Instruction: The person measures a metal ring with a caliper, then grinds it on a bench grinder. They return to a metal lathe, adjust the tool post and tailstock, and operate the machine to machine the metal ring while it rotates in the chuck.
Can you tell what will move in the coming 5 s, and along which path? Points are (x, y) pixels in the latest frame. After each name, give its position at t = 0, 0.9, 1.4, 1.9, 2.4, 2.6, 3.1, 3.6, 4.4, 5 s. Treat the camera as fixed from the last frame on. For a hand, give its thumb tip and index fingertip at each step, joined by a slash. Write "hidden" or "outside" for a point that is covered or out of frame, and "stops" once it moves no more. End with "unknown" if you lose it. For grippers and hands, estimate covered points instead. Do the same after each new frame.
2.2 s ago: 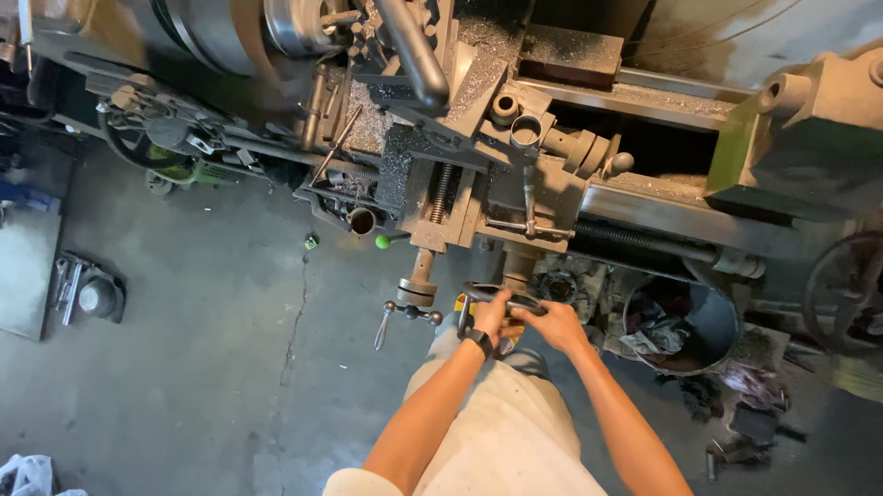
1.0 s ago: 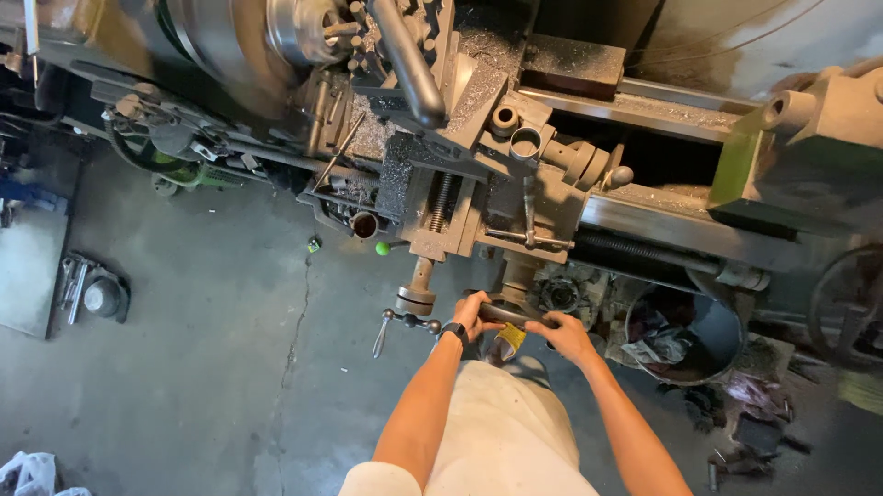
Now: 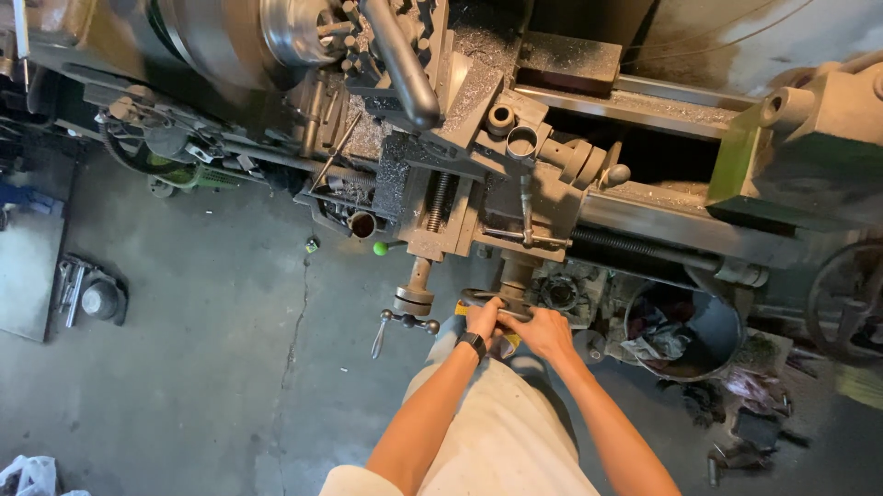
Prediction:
left hand: (500, 300)/(502, 306) (483, 294)/(482, 297) (478, 290)/(483, 295) (500, 299)/(501, 300) (493, 298)/(495, 303) (490, 294)/(492, 304) (487, 296)/(486, 302) (484, 296)/(486, 300) (480, 294)/(481, 295) (494, 299)/(497, 303)
right hand: (497, 319)/(525, 318) (521, 326)/(538, 330) (510, 322)/(527, 324) (500, 319)/(519, 324) (491, 318)/(529, 332) (487, 317)/(526, 331) (479, 313)/(516, 322) (475, 311)/(512, 318) (504, 320)/(523, 316) (501, 320)/(528, 324)

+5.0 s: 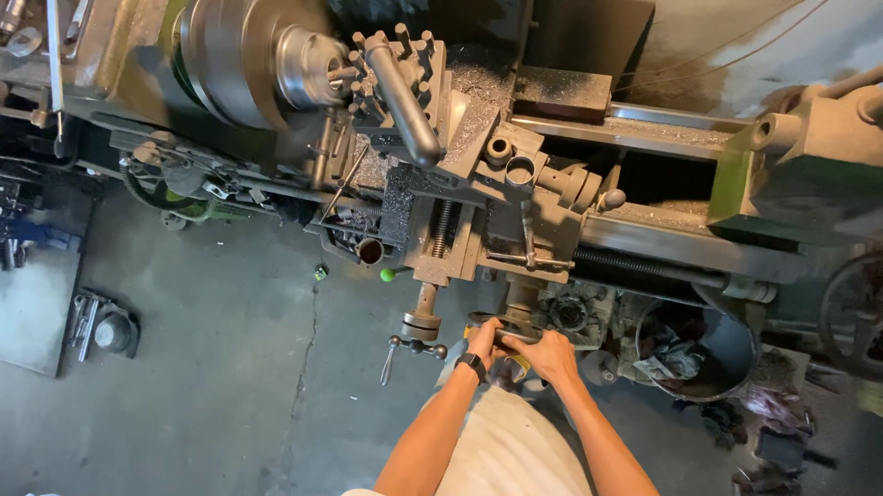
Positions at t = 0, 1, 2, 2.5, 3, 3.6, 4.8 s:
left hand: (499, 321)/(501, 326) (490, 320)/(492, 327) (494, 325)/(496, 331) (437, 356)/(402, 323) (448, 362)/(403, 332) (504, 350)/(496, 326) (542, 353)/(520, 337)
right hand: (505, 342)/(532, 345) (493, 341)/(528, 355) (500, 340)/(535, 350) (550, 329)/(548, 331) stops

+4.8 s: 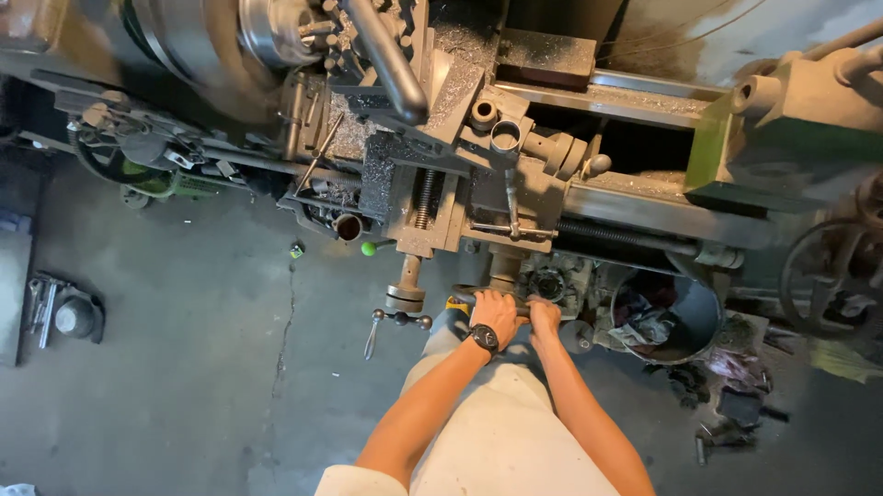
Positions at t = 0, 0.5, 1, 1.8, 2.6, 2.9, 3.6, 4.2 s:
left hand: (525, 320)/(503, 305) (498, 318)/(490, 296) (503, 323)/(492, 301) (525, 322)/(500, 305) (495, 321)/(480, 302) (497, 321)/(479, 307) (520, 323)/(498, 306) (515, 314)/(507, 309)

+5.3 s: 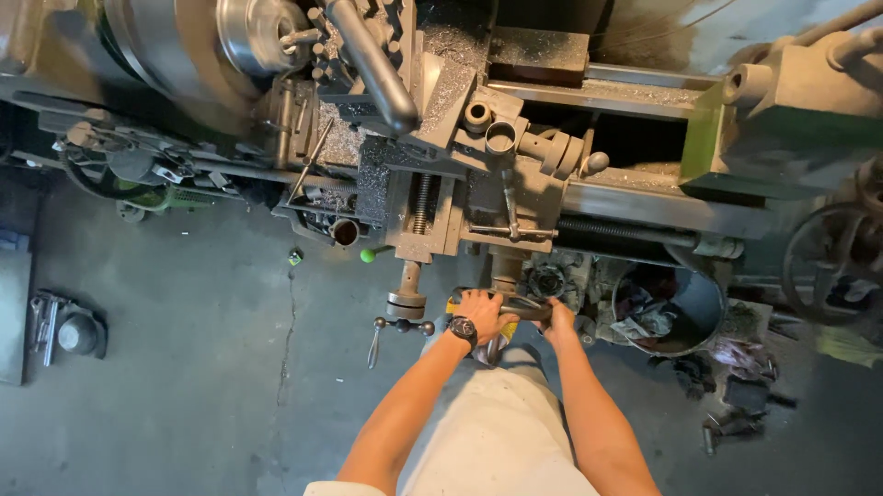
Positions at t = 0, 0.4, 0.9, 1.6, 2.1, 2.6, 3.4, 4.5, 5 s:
left hand: (516, 318)/(497, 300) (531, 318)/(504, 299) (538, 320)/(510, 298) (498, 315)/(491, 292) (515, 313)/(495, 296) (531, 312)/(505, 295) (528, 318)/(514, 306) (434, 322)/(387, 297) (462, 321)/(425, 288)
right hand: (550, 295)/(543, 297) (534, 292)/(535, 297) (537, 300)/(538, 302) (537, 298)/(536, 301) (549, 289)/(541, 295) (528, 288)/(530, 302) (540, 301)/(543, 304) (541, 294)/(535, 297) (523, 310)/(526, 290)

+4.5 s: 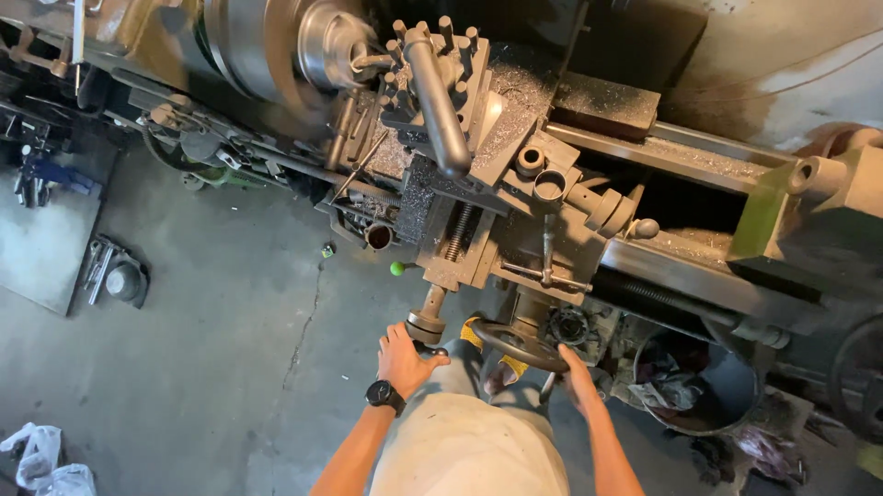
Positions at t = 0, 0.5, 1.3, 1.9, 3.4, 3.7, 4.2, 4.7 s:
left hand: (447, 363)/(406, 327) (475, 369)/(445, 327) (522, 340)/(504, 349) (511, 337)/(513, 346) (524, 372)/(514, 354) (512, 368)/(501, 342) (524, 371)/(501, 350) (541, 378)/(514, 353)
right hand: (561, 350)/(555, 350) (539, 365)/(546, 345) (521, 362)/(543, 347) (509, 359)/(536, 348) (554, 350)/(555, 355) (555, 354)/(555, 359) (553, 349)/(557, 356) (548, 350)/(550, 350)

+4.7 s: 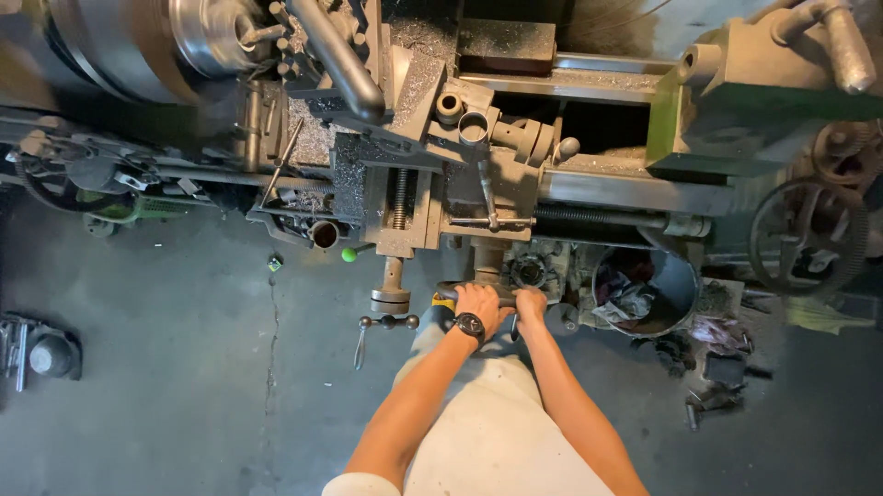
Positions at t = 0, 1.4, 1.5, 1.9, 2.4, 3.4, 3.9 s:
large spoked carriage handwheel: (481, 295) (485, 301) (485, 303) (489, 299) (454, 297) (454, 297) (483, 283)
left hand: (515, 312)/(485, 296) (486, 298)/(485, 283) (483, 298)/(483, 285) (428, 301)/(428, 292) (153, 205)/(163, 200) (157, 246)/(191, 279) (274, 217)/(288, 251)
right hand: (516, 288)/(517, 288) (494, 355)/(490, 351) (493, 357)/(488, 352) (462, 331)/(465, 328) (386, 311)/(388, 300) (238, 265)/(243, 255) (521, 313)/(530, 312)

